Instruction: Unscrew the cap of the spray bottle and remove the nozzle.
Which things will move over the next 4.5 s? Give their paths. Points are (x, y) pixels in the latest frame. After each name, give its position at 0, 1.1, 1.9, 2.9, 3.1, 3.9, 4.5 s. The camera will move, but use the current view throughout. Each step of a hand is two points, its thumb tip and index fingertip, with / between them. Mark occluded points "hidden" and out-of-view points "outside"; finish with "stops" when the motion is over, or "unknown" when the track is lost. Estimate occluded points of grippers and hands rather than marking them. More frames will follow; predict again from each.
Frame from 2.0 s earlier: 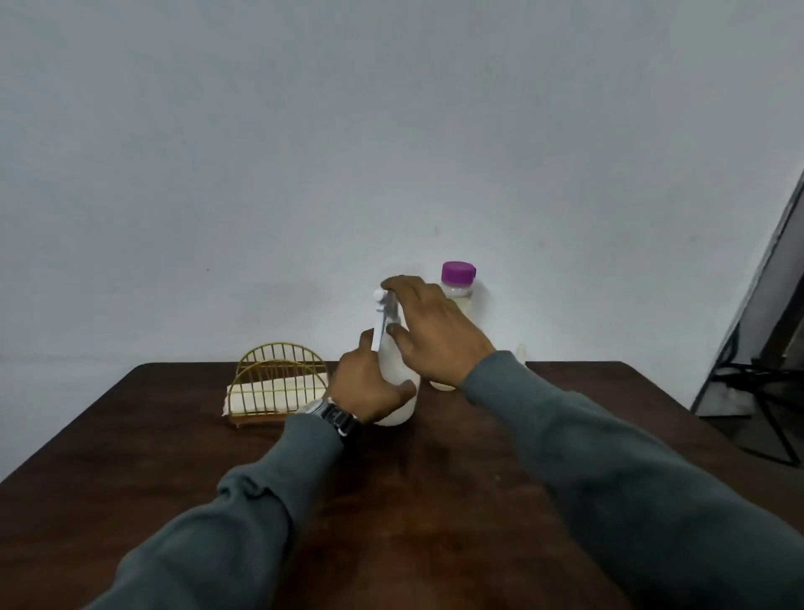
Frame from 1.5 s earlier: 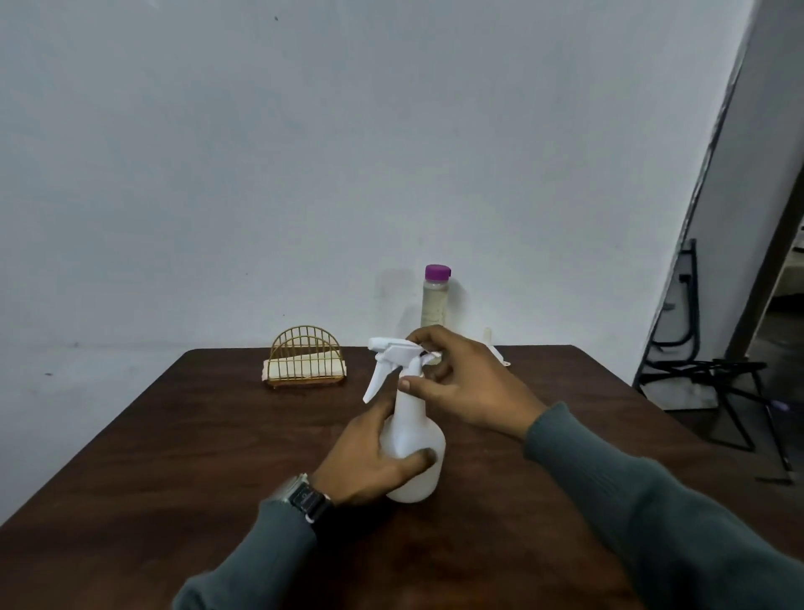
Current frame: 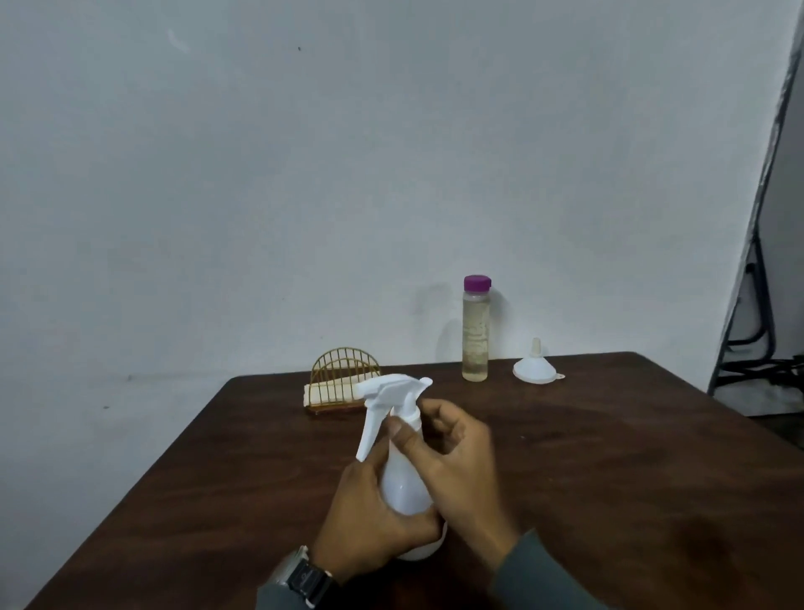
white spray nozzle with tube: (393, 392) (390, 388) (392, 392) (410, 391) (403, 397) (428, 371) (446, 355)
left hand: (440, 516)/(431, 443) (443, 517)/(411, 404) (442, 512)/(418, 409) (444, 519)/(400, 401) (437, 518)/(408, 410) (448, 509)/(406, 400) (459, 503)/(409, 393)
right hand: (388, 420)/(394, 409) (396, 419)/(402, 395) (394, 417)/(408, 408) (403, 414)/(408, 405) (384, 426)/(408, 405) (411, 397)/(407, 407) (417, 381)/(412, 394)

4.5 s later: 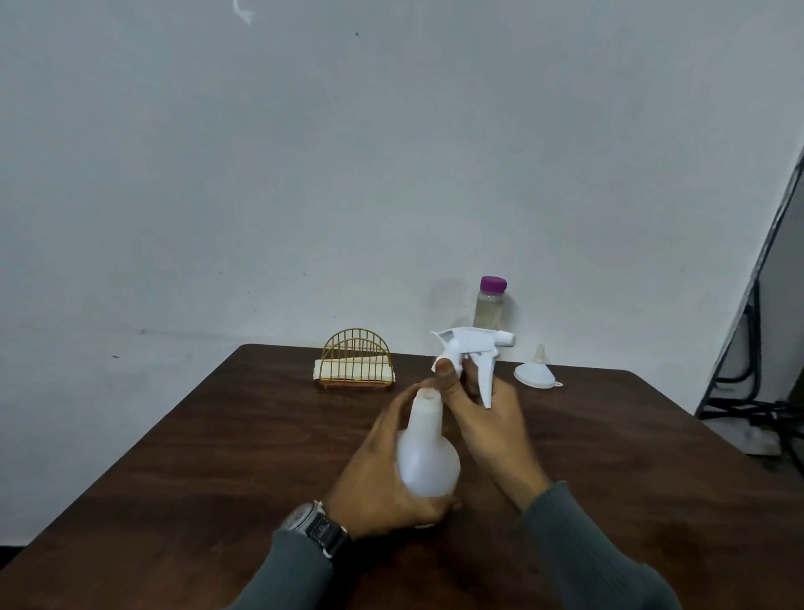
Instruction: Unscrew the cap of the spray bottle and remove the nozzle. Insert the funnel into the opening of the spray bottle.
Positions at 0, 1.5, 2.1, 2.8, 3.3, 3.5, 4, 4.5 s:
white spray bottle body: (427, 462) (375, 412) (395, 435) (407, 453) (424, 472) (429, 475) (448, 469) (427, 431)
white spray nozzle with tube: (471, 343) (629, 358) (655, 388) (557, 410) (504, 460) stops
left hand: (468, 478)/(430, 375) (406, 452)/(351, 356) (430, 479)/(384, 370) (439, 487)/(404, 387) (454, 512)/(424, 399) (459, 522)/(427, 401) (480, 530)/(446, 413) (459, 478)/(417, 389)
right hand: (443, 363)/(434, 376) (563, 359)/(567, 356) (591, 381)/(594, 377) (539, 441)/(542, 442) (525, 465)/(536, 457) (518, 468)/(531, 454) (542, 406)/(564, 415) (530, 367)/(550, 354)

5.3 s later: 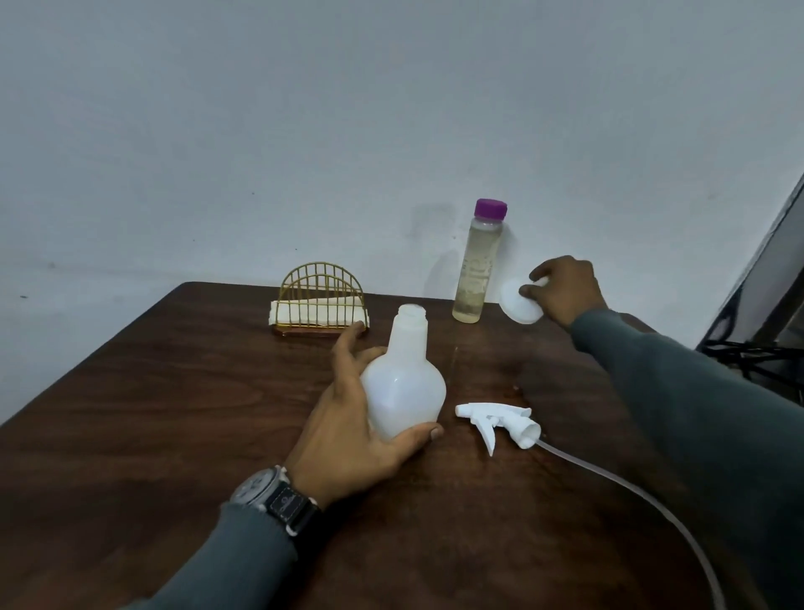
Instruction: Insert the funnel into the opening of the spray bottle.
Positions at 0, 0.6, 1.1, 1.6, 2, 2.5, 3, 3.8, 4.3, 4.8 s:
white spray bottle body: (403, 384) (412, 465) (409, 491) (408, 492) (403, 492) (398, 498) (397, 496) (403, 496) stops
white plastic funnel: (521, 301) (454, 312) (399, 337) (412, 327) (407, 320) (373, 345) (391, 369) (435, 368) (440, 379) (440, 379)
left hand: (443, 434)/(361, 315) (473, 569)/(373, 383) outside/(370, 414) outside/(379, 422) outside/(377, 416) outside/(364, 397) (457, 608)/(353, 397) outside/(357, 391) (418, 567)/(337, 384) (351, 374)/(332, 326)
right hand: (524, 289)/(535, 278) (498, 329)/(476, 342) (436, 379)/(424, 356) (426, 383)/(413, 352) (422, 397)/(413, 363) (426, 410)/(401, 361) (436, 416)/(400, 287) (399, 429)/(454, 317) (422, 508)/(511, 309) (506, 292)/(542, 248)

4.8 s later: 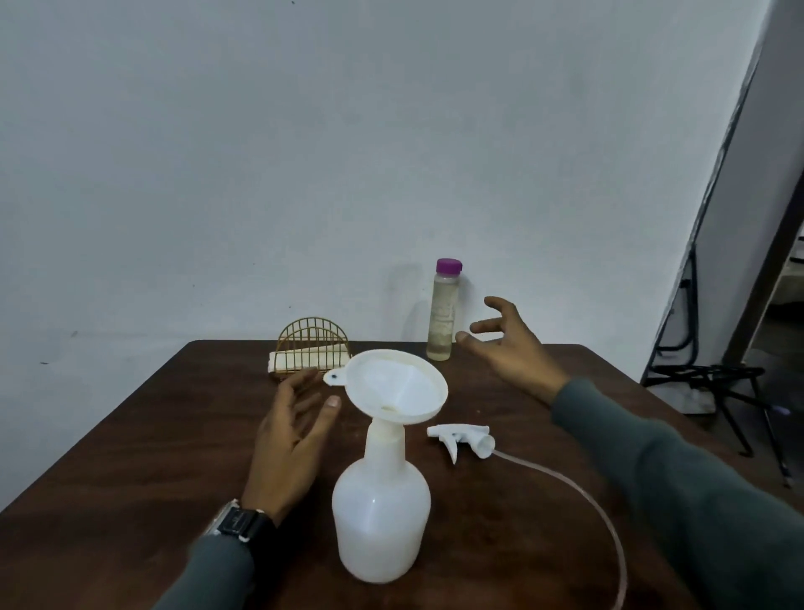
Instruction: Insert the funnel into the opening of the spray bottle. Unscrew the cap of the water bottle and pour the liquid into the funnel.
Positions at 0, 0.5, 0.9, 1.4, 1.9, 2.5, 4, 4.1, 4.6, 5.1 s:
clear water bottle: (442, 317) (442, 317) (440, 317) (447, 303) (552, 385) outside outside outside outside outside
purple bottle cap: (448, 267) (448, 267) (444, 267) (458, 246) (575, 275) outside (493, 578) (482, 565) (489, 577) (485, 557)
left hand: (338, 403)/(323, 367) (343, 409)/(344, 374) (346, 412)/(349, 373) (332, 401)/(328, 369) (286, 437)/(269, 407) outside/(361, 607) outside/(483, 581) outside/(480, 579) outside/(478, 558) outside/(434, 497)
right hand: (456, 333)/(483, 297) (431, 291)/(454, 251) (432, 295)/(444, 260) (438, 278)/(451, 236) (533, 329)/(548, 245) outside/(535, 476) (417, 538)/(469, 538) (412, 532)/(452, 522) (452, 527)/(415, 504) (458, 520)/(410, 440)

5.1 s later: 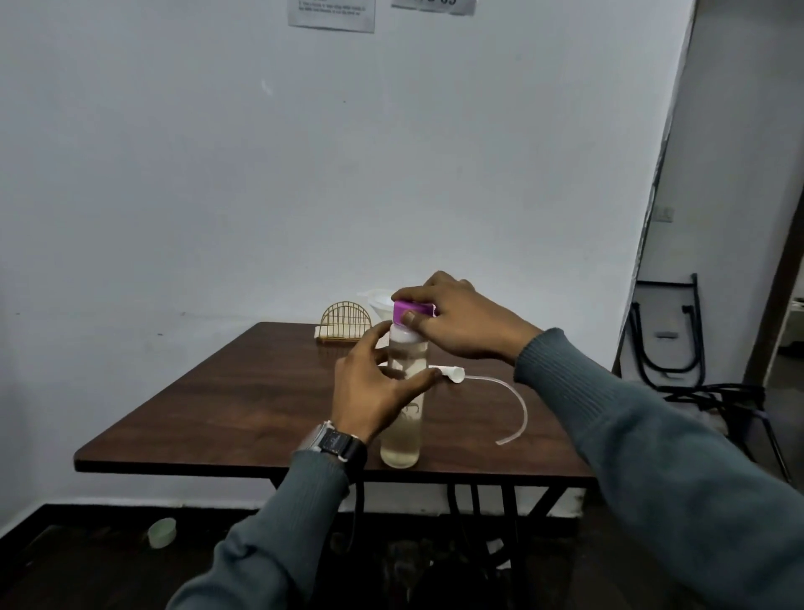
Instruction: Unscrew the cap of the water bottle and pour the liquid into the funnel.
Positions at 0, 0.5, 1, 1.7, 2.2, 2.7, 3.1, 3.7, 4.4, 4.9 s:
left hand: (444, 370)/(401, 320) (440, 376)/(401, 330) (433, 380)/(389, 335) stops
right hand: (405, 310)/(392, 295) (430, 317)/(383, 304) (390, 300)/(388, 306) (401, 306)/(389, 298) (393, 283)/(393, 285) (438, 305)/(385, 296) (392, 302)/(389, 298) (423, 279)/(388, 274) (426, 302)/(383, 301) (400, 288)/(405, 295)

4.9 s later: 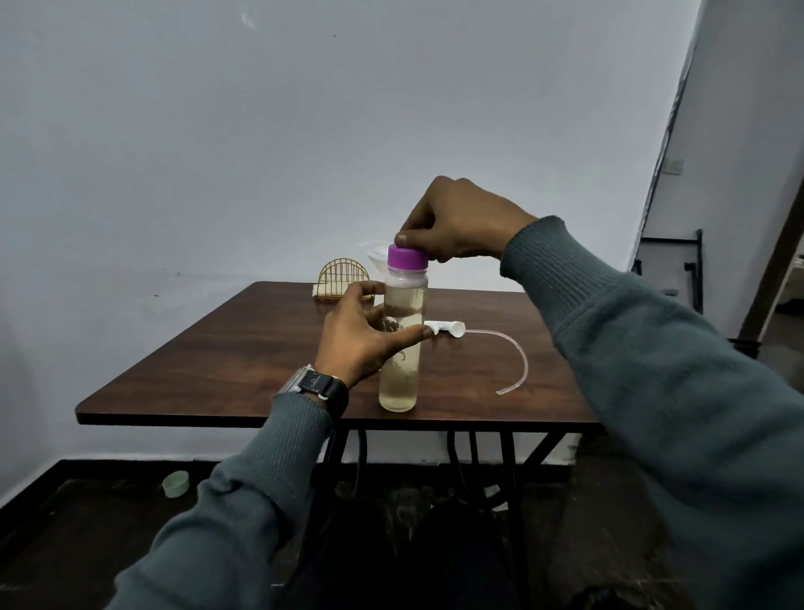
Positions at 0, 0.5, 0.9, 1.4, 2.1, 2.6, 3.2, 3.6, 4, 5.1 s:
purple bottle cap: (407, 258) (403, 255) (407, 259) (405, 257) (403, 255) (406, 259) (406, 264) (404, 244) (431, 231) (443, 372)
right hand: (399, 234)/(404, 243) (430, 254)/(385, 247) (389, 248)/(388, 243) (444, 238)/(387, 258) (422, 247)/(374, 248) (384, 246)/(393, 243) (371, 249)/(407, 250) (410, 253)/(379, 233) (431, 248)/(408, 219) (418, 377)/(441, 313)

